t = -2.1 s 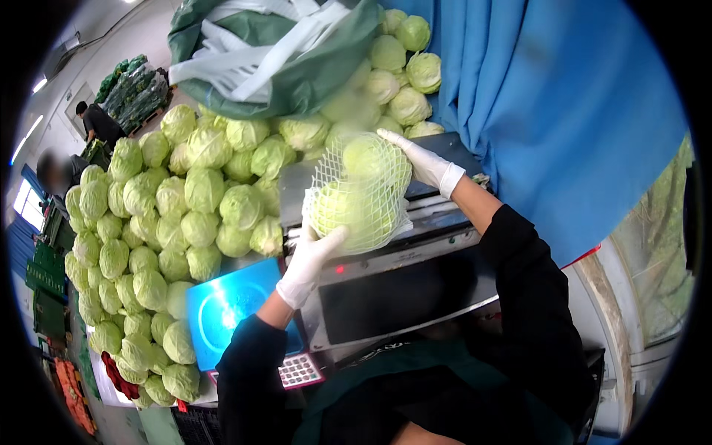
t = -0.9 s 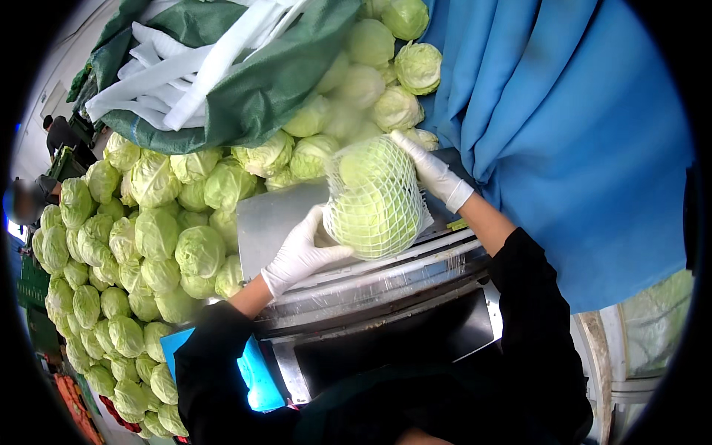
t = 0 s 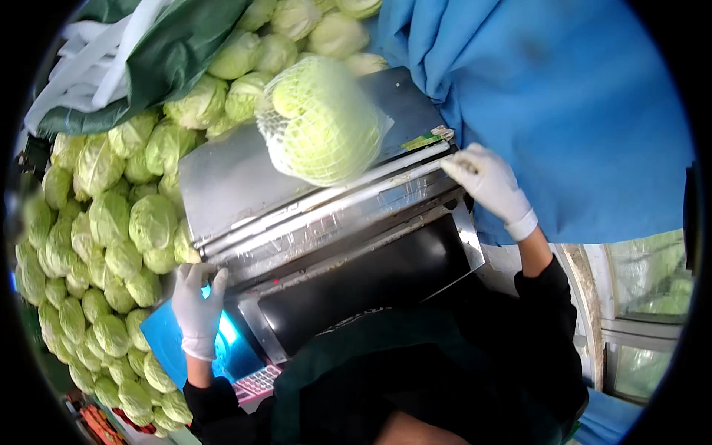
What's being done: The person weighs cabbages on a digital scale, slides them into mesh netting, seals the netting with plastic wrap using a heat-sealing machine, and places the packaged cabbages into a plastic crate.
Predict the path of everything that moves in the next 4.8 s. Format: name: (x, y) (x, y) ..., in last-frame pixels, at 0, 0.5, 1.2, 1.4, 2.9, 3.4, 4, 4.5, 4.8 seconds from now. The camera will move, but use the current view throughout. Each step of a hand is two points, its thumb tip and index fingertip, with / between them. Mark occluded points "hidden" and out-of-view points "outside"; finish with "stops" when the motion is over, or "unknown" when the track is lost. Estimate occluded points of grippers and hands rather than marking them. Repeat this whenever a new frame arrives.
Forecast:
pair of cabbages in white mesh: (323, 122) (323, 122) (323, 122) (314, 122) (348, 324) (346, 309) (346, 332) (351, 348) (358, 302)
sheet of clear plastic wrap: (334, 226) (332, 233) (307, 125) (309, 141) (349, 313) (353, 307) (349, 327) (351, 336) (357, 295)
left hand: (224, 275)/(212, 270) (226, 273)/(232, 287) (247, 37)/(261, 29) (262, 99)/(274, 88) (299, 285)/(339, 286) (302, 353)/(301, 328) (274, 368)/(277, 367) (237, 337)/(243, 349) (263, 293)/(264, 299)
right hand: (446, 169)/(457, 171) (452, 175)/(463, 193) (375, 25)/(366, 21) (356, 82)/(348, 69) (374, 279)/(365, 288) (424, 306)/(411, 276) (438, 290)/(434, 294) (457, 265)/(457, 278) (431, 230)/(440, 241)

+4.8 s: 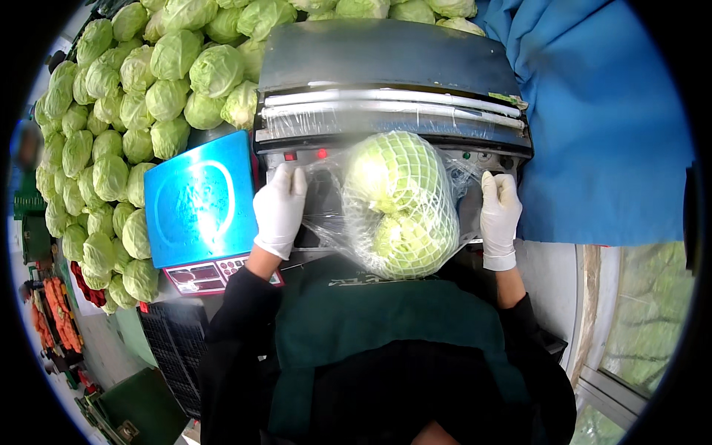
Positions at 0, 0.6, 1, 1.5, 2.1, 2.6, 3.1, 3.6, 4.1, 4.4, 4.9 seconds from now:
pair of cabbages in white mesh: (400, 205) (421, 202) (416, 209) (345, 216) (356, 228) (351, 242) (373, 212) (453, 162) (387, 178) (353, 192) (359, 225)
sheet of clear plastic wrap: (395, 206) (421, 202) (415, 209) (365, 217) (362, 226) (348, 241) (367, 211) (450, 161) (386, 177) (353, 191) (364, 226)
left hand: (300, 170)/(296, 178) (388, 172)/(388, 162) (362, 215)/(383, 193) (248, 191)/(311, 161) (236, 210)/(296, 184) (232, 223)/(286, 197) (293, 177)/(337, 163) (378, 237)/(368, 134) (347, 247)/(350, 153) (278, 193)/(311, 137) (280, 208)/(318, 160)
right hand: (484, 175)/(488, 190) (433, 185)/(436, 172) (434, 180)/(440, 167) (439, 163)/(441, 173) (413, 160)/(409, 168) (375, 235)/(351, 207) (425, 224)/(406, 158) (498, 170)/(444, 147) (438, 197)/(396, 183) (515, 306)/(451, 287) (414, 181)/(418, 175)

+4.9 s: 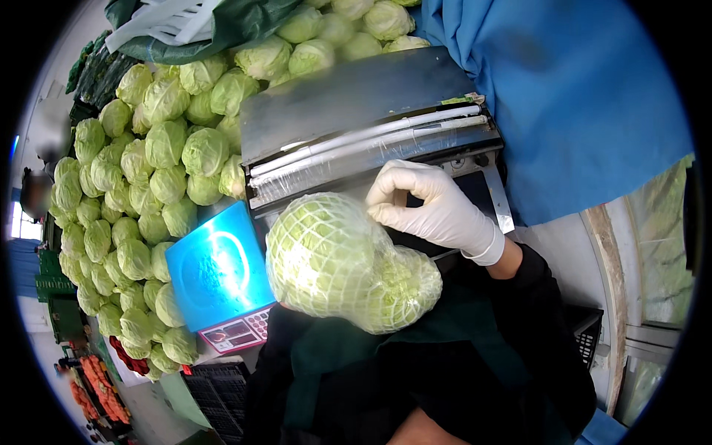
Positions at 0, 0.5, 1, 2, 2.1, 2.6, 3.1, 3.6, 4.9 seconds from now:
pair of cabbages in white mesh: (348, 263) (345, 273) (357, 268) (455, 373) (472, 380) outside outside outside (531, 384)
sheet of clear plastic wrap: (348, 263) (345, 273) (357, 268) (455, 373) (472, 380) outside outside outside (531, 384)
single wrapped cabbage: hidden hidden hidden (541, 444) (541, 444) (541, 408) (531, 419) hidden hidden
left hand: (277, 264)/(304, 215) (266, 274)/(294, 227) (302, 238)/(333, 204) (391, 302)/(448, 293) (416, 302)/(466, 294) (522, 398)/(556, 393) (519, 414)/(543, 404) (512, 427)/(520, 422) (506, 409)/(525, 393)
right hand: (374, 214)/(376, 208) (396, 163)/(384, 169) (363, 205)/(345, 199) (446, 394)/(484, 337) (466, 397)/(496, 351) outside outside outside (545, 383)/(547, 376)

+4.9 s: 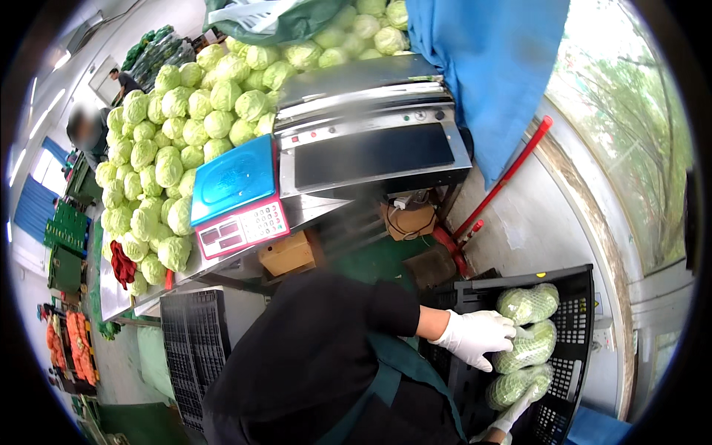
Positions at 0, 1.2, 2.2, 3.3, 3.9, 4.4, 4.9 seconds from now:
green cabbage: hidden (164, 165) (188, 163) (218, 167) stops
white foam mesh sleeve: hidden hidden hidden hidden hidden (256, 18) (231, 179)
left hand: (481, 367)/(506, 349) (179, 177)/(153, 165) (192, 172)/(181, 166) (234, 184)/(207, 176) (209, 183)/(188, 180) (176, 205)/(165, 204) (217, 181)/(217, 177)
right hand: (537, 384)/(539, 380) (317, 163)/(309, 156) (269, 178)/(264, 173) (235, 174)/(241, 153) (290, 20)/(284, 13) (254, 27)/(251, 22) (217, 174)/(219, 175)

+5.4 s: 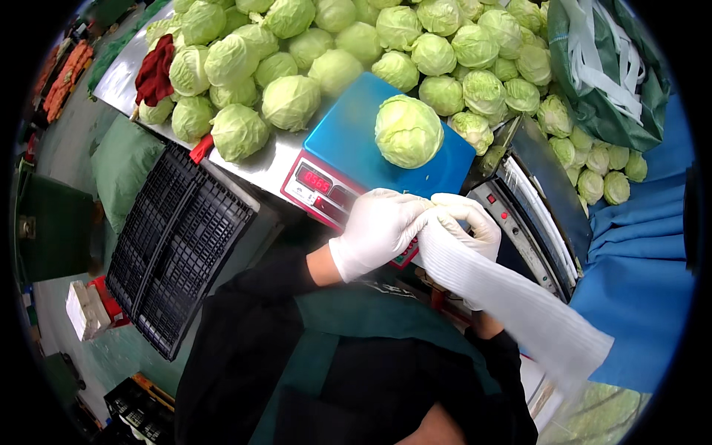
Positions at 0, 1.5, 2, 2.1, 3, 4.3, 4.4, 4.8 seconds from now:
green cabbage: (408, 131) (408, 131) (387, 172) (378, 225) (412, 181) (579, 244) (581, 237) (570, 199)
white foam mesh sleeve: (506, 298) (414, 149) (383, 182) (378, 232) (414, 183) (587, 237) (584, 232) (572, 204)
left hand: (425, 220)/(432, 208) (369, 106)/(349, 116) (365, 116)/(397, 140) (377, 170)/(405, 178) (358, 140)/(414, 149) (557, 178)/(559, 172) (561, 160)/(565, 152) (573, 191)/(571, 175)
right hand: (435, 219)/(439, 206) (463, 151)/(455, 151) (449, 179)/(430, 175) (456, 207)/(437, 197) (438, 222)/(427, 209) (596, 268)/(577, 238) (598, 260)/(580, 233) (578, 209)/(579, 201)

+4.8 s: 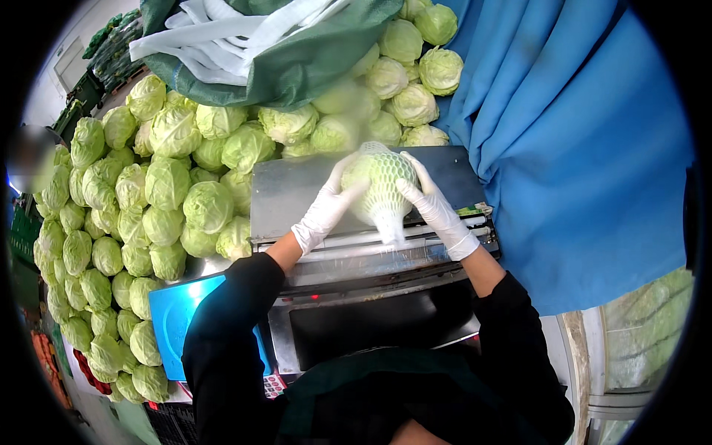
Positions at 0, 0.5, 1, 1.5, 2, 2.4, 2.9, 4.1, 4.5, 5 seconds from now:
green cabbage: (379, 185) (387, 183) (383, 186) (383, 186) (386, 189) (390, 201) (385, 326) (381, 327) (395, 315) (396, 354)
white foam mesh sleeve: (382, 191) (390, 188) (386, 192) (386, 192) (388, 188) (390, 200) (385, 326) (381, 327) (394, 316) (397, 355)
sheet of clear plastic wrap: hidden hidden (374, 261) (386, 276) (378, 201) (380, 213) (384, 327) (379, 326) (395, 314) (394, 349)
left hand: (366, 180)/(360, 154) (369, 169)/(361, 156) (286, 263)/(271, 265) (232, 287)/(233, 311) (345, 188)/(355, 167) (353, 187)/(365, 202) (335, 319)/(345, 328) (300, 310)/(305, 317) (359, 301)/(354, 303) (398, 323)/(399, 313)
right hand: (399, 182)/(405, 156) (406, 189)/(420, 158) (456, 243)/(471, 246) (517, 269)/(529, 288) (434, 185)/(412, 161) (417, 194)/(404, 201) (440, 306)/(437, 302) (447, 282)/(449, 289) (418, 287)/(422, 285) (407, 305)/(419, 305)

